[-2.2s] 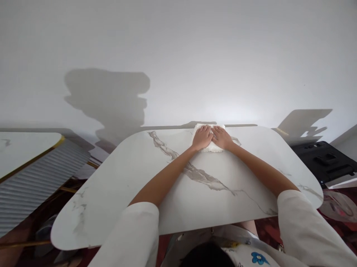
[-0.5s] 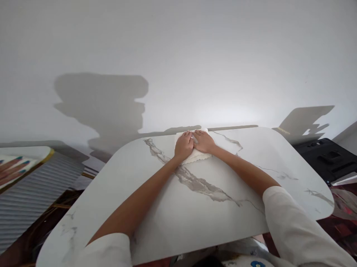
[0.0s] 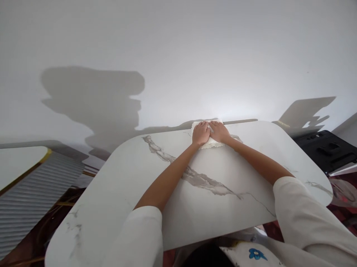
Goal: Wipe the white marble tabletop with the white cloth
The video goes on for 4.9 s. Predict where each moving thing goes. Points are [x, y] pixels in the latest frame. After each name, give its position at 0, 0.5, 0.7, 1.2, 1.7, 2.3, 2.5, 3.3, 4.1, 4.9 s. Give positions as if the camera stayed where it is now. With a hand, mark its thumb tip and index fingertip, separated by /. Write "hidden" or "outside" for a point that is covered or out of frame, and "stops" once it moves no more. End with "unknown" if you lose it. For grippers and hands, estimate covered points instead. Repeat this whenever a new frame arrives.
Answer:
white cloth with scalloped edges: [209, 133] [209, 164] [208, 186] [236, 197] [219, 144] [232, 133] [235, 142] [247, 202] [244, 143] [242, 139]
left hand: [208, 127]/[209, 122] [209, 154]/[212, 144] [205, 177]/[210, 162] [234, 190]/[232, 168] [215, 137]/[217, 130] [230, 128]/[232, 123] [235, 136]/[237, 129] [243, 191]/[247, 173] [241, 136]/[244, 130] [239, 133]/[242, 128]
right hand: [209, 130]/[209, 123] [212, 159]/[212, 145] [209, 183]/[209, 164] [236, 192]/[230, 170] [216, 140]/[215, 130] [231, 131]/[230, 123] [236, 138]/[236, 130] [247, 196]/[245, 175] [242, 139]/[241, 131] [241, 136]/[240, 128]

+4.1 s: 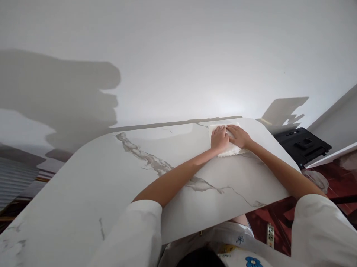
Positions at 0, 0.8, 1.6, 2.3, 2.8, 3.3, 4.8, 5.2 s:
white cloth with scalloped edges: [228, 140] [226, 136] [251, 187] [237, 143] [234, 128] [249, 141] [255, 128] [245, 126]
left hand: [225, 133]/[228, 127] [223, 130]/[227, 125] [252, 177]/[252, 163] [235, 135]/[238, 131] [234, 121]/[236, 117] [249, 133]/[250, 127] [256, 122]/[259, 119] [244, 120]/[247, 117]
right hand: [226, 136]/[225, 128] [225, 133]/[225, 125] [252, 182]/[247, 164] [236, 139]/[235, 129] [234, 124]/[233, 117] [249, 136]/[249, 127] [256, 124]/[256, 120] [244, 122]/[244, 116]

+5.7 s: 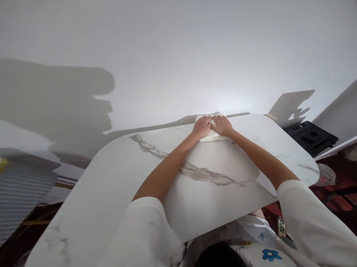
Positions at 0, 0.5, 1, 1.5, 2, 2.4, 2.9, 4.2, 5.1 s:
white cloth with scalloped edges: [212, 128] [142, 141] [94, 181] [73, 260] [131, 184] [136, 148] [157, 135] [165, 203] [167, 132]
left hand: [209, 122]/[214, 118] [136, 137]/[145, 129] [84, 176]/[101, 158] [60, 260]/[76, 221] [123, 181]/[132, 162] [130, 143]/[137, 135] [153, 129]/[158, 125] [161, 195]/[159, 177] [164, 127]/[167, 124]
right hand: [211, 124]/[211, 119] [138, 138]/[142, 129] [85, 178]/[98, 158] [61, 265]/[72, 223] [128, 183]/[129, 165] [134, 145]/[135, 136] [157, 132]/[158, 126] [166, 201]/[159, 180] [168, 130]/[165, 122]

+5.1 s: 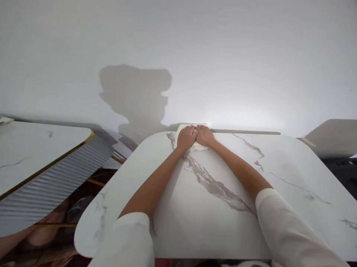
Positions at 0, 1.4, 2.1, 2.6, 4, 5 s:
white cloth with scalloped edges: [194, 136] [196, 221] [199, 144] [213, 137] [220, 208] [218, 139]
left hand: [193, 132]/[196, 129] [195, 211]/[199, 187] [200, 139]/[204, 135] [215, 133]/[217, 131] [219, 200]/[221, 181] [217, 135]/[220, 130]
right hand: [196, 134]/[195, 127] [198, 220]/[195, 193] [201, 143]/[200, 133] [216, 135]/[216, 128] [221, 207]/[220, 183] [219, 136]/[218, 129]

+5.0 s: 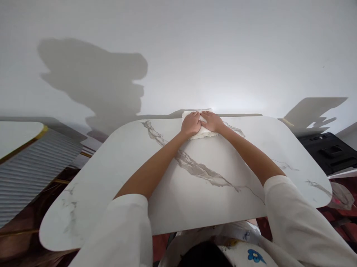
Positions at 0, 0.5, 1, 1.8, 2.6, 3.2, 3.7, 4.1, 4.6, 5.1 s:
white cloth with scalloped edges: [200, 124] [215, 133] [208, 177] [233, 160] [220, 123] [237, 138] [235, 199] [261, 193] [240, 142] [232, 124]
left hand: [199, 119]/[201, 115] [213, 129]/[216, 121] [206, 174]/[210, 157] [233, 156]/[234, 142] [219, 119]/[221, 115] [238, 135]/[239, 127] [235, 195]/[238, 173] [260, 186]/[261, 167] [239, 138]/[241, 129] [234, 119]/[235, 114]
right hand: [200, 121]/[200, 114] [216, 131]/[217, 122] [209, 177]/[210, 158] [235, 157]/[233, 143] [222, 120]/[220, 113] [239, 136]/[238, 126] [237, 196]/[233, 172] [263, 188]/[257, 166] [242, 139]/[239, 129] [236, 120]/[233, 113]

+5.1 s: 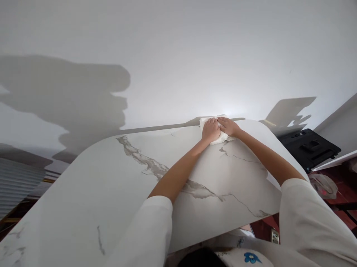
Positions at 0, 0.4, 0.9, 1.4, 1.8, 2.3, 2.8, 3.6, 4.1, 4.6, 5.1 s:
white cloth with scalloped edges: [216, 130] [232, 136] [238, 186] [267, 181] [249, 146] [237, 127] [261, 131] [279, 186] [191, 208] [124, 218] [49, 231]
left hand: [218, 126]/[218, 120] [232, 134]/[232, 126] [239, 183]/[238, 165] [270, 176]/[266, 160] [251, 144]/[249, 133] [238, 126]/[235, 118] [265, 129]/[262, 121] [285, 187]/[283, 168] [188, 204]/[201, 184] unknown
right hand: [220, 126]/[216, 119] [234, 134]/[231, 126] [243, 182]/[236, 164] [271, 175]/[264, 159] [252, 143]/[247, 134] [238, 125]/[233, 119] [264, 128]/[259, 122] [284, 185]/[277, 167] unknown

